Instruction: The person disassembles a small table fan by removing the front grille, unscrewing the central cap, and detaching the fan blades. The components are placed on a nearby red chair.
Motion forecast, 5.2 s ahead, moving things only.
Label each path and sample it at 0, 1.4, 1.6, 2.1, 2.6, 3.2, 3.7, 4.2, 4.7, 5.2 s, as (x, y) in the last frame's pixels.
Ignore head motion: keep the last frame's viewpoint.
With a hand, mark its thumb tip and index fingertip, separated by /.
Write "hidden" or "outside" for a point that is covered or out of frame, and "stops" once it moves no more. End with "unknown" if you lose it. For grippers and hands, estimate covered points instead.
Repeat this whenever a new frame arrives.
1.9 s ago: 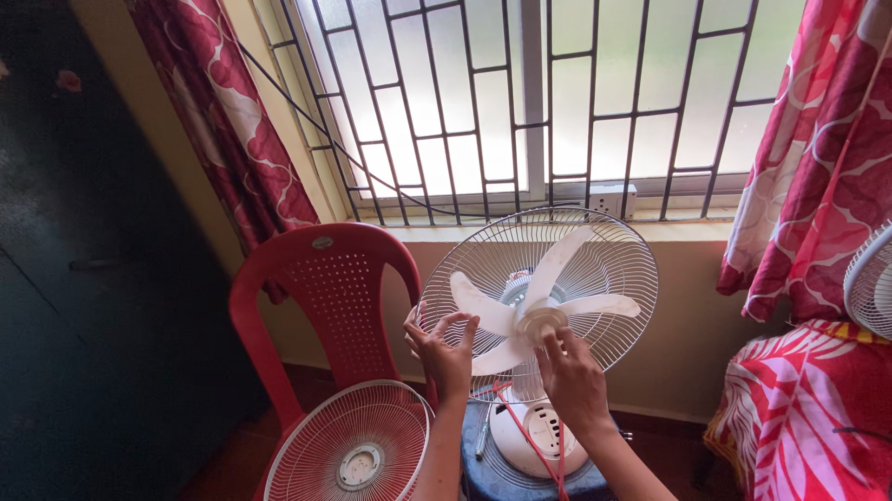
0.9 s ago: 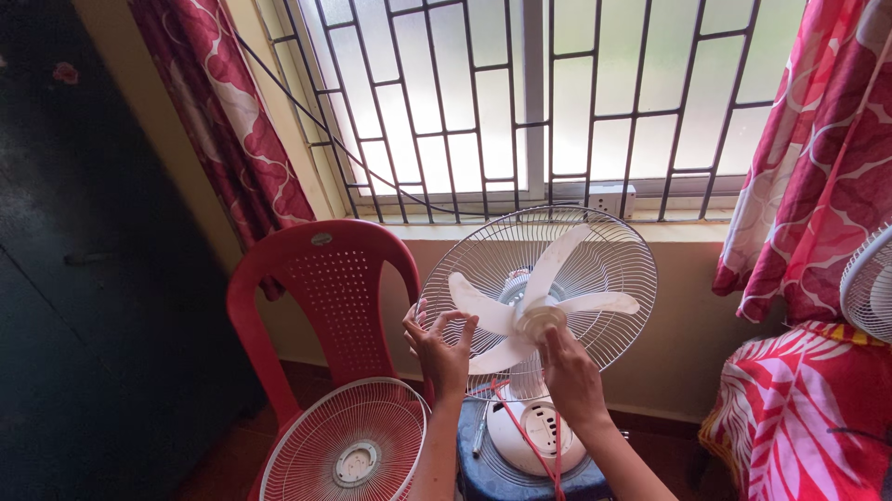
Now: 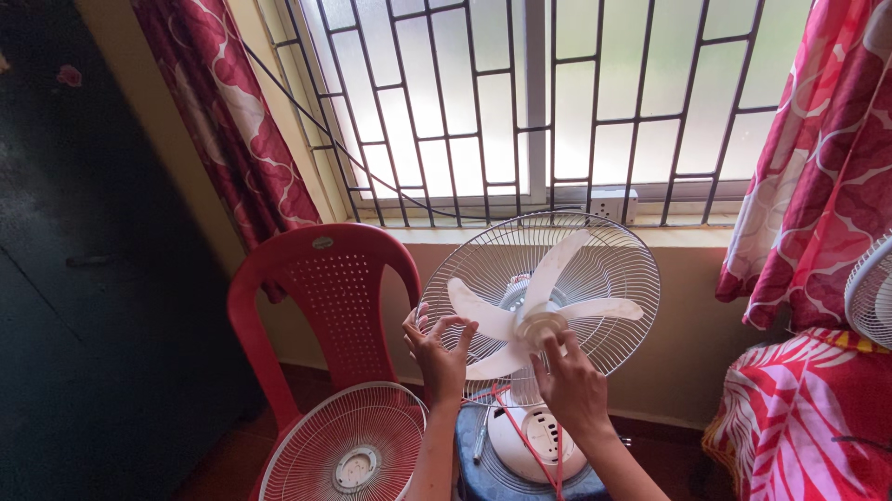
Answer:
small white blade cap: (545, 333) (544, 329) (546, 329) (548, 330) (547, 337) (558, 371) (516, 462) (498, 468) (500, 476) (500, 476)
left hand: (478, 324)/(462, 325) (479, 324)/(463, 325) (479, 324)/(463, 325) (480, 324)/(464, 326) (479, 328)/(462, 329) (479, 328)/(462, 330) (471, 322)/(459, 326) (477, 322)/(462, 327) (432, 348)/(445, 331) (428, 355)/(438, 354)
right hand: (534, 355)/(551, 338) (537, 351)/(551, 340) (543, 352)/(551, 339) (540, 356)/(548, 342) (545, 363)/(548, 341) (547, 379)/(569, 353) (523, 478)/(515, 443) (508, 469)/(495, 453) (543, 376)/(549, 347) (520, 342)/(543, 302)

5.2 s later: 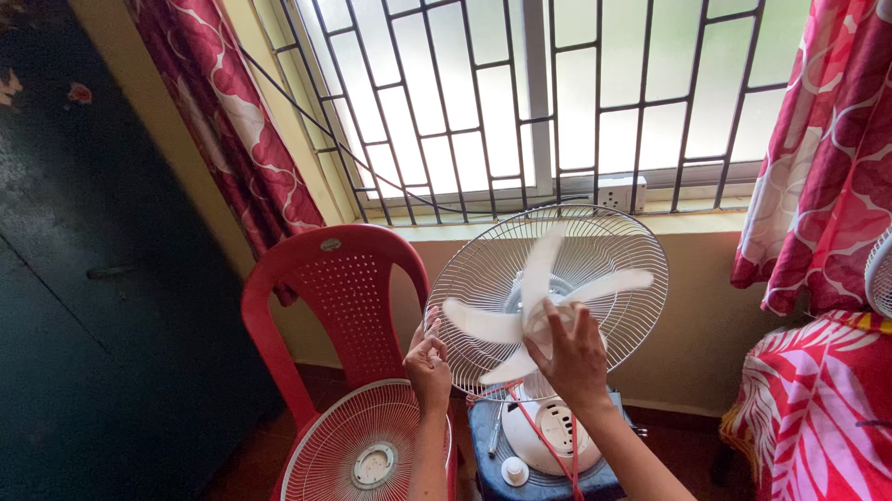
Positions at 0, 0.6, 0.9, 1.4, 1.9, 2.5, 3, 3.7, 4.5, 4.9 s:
left hand: (436, 356)/(445, 355) (436, 356)/(442, 357) (440, 362)/(447, 362) (443, 369)/(449, 366) (441, 370)/(450, 370) (442, 373)/(448, 371) (445, 375)/(452, 373) (447, 381)/(456, 380) (451, 382)/(461, 362) (454, 385)/(454, 359)
right hand: (527, 341)/(549, 301) (536, 351)/(535, 312) (539, 348)/(570, 321) (532, 350)/(530, 313) (542, 349)/(547, 325) (526, 349)/(541, 304) (540, 344)/(557, 311) (525, 341)/(569, 308) (558, 353)/(534, 315) (553, 352)/(547, 312)

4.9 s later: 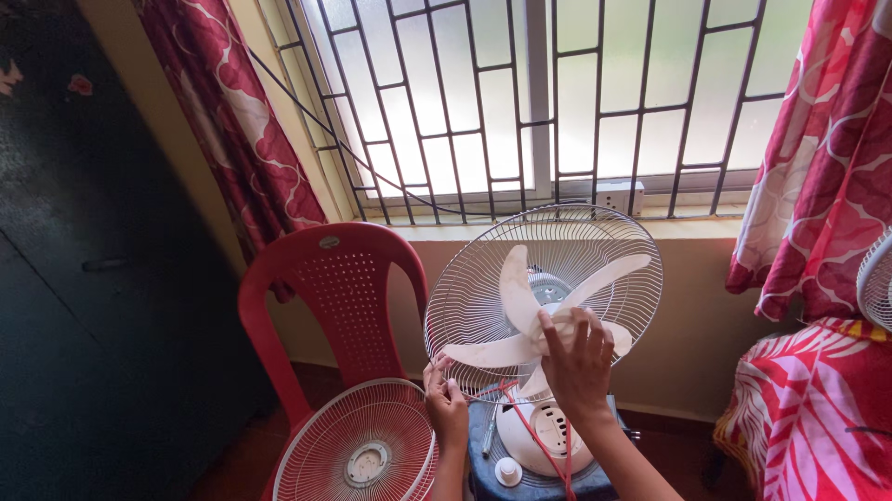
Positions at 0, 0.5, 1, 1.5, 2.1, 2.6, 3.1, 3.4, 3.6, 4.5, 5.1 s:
white five-blade fan propeller: (556, 333) (547, 374) (314, 414) (340, 435) (351, 452) (360, 461) stops
left hand: (450, 384)/(450, 358) (447, 385)/(449, 383) (232, 486)/(241, 480) (330, 486)/(339, 471) (356, 463)/(355, 463) (444, 398)/(405, 370) (453, 385)/(440, 345) (471, 386)/(475, 358) (455, 382)/(435, 354) (512, 437)/(515, 429) (523, 367)/(512, 317)
right hand: (549, 352)/(544, 312) (527, 401)/(542, 350) (609, 374)/(632, 365) (609, 391)/(615, 389) (614, 404)/(617, 401) (613, 417)/(617, 411) (612, 419)/(614, 412) (604, 419)/(607, 406) (612, 417)/(615, 403) (618, 416)/(616, 395) (545, 361)/(566, 318)

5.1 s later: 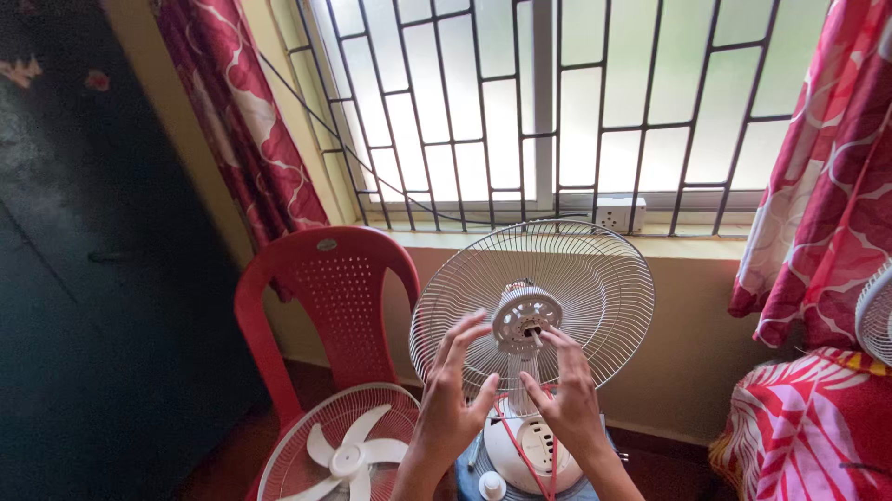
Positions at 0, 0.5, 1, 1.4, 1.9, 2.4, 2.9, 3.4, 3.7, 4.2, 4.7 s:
left hand: (495, 379)/(486, 328) (502, 302)/(490, 233) (509, 300)/(497, 233) (516, 307)/(496, 235) (519, 304)/(499, 232) (513, 293)/(503, 229) (520, 302)/(505, 231) (513, 297)/(500, 232) (495, 310)/(458, 248) (422, 379)/(414, 350) (422, 380)/(412, 353)
right hand: (523, 375)/(547, 332) (506, 332)/(542, 324) (505, 333)/(535, 322) (505, 335)/(534, 323) (502, 332)/(532, 325) (502, 339)/(524, 323) (508, 344)/(526, 321) (504, 345)/(518, 326) (507, 348)/(536, 334) (510, 351)/(532, 334) (512, 352)/(523, 341)

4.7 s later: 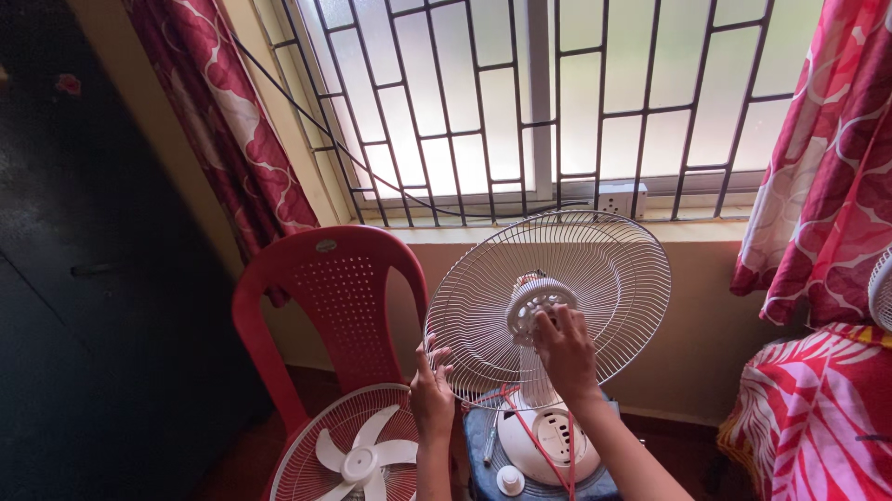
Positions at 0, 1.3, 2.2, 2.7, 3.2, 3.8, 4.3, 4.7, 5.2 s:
left hand: (442, 365)/(430, 338) (444, 375)/(430, 348) (449, 377)/(431, 352) (450, 380)/(432, 353) (448, 373)/(429, 348) (446, 377)/(429, 353) (448, 376)/(432, 354) stops

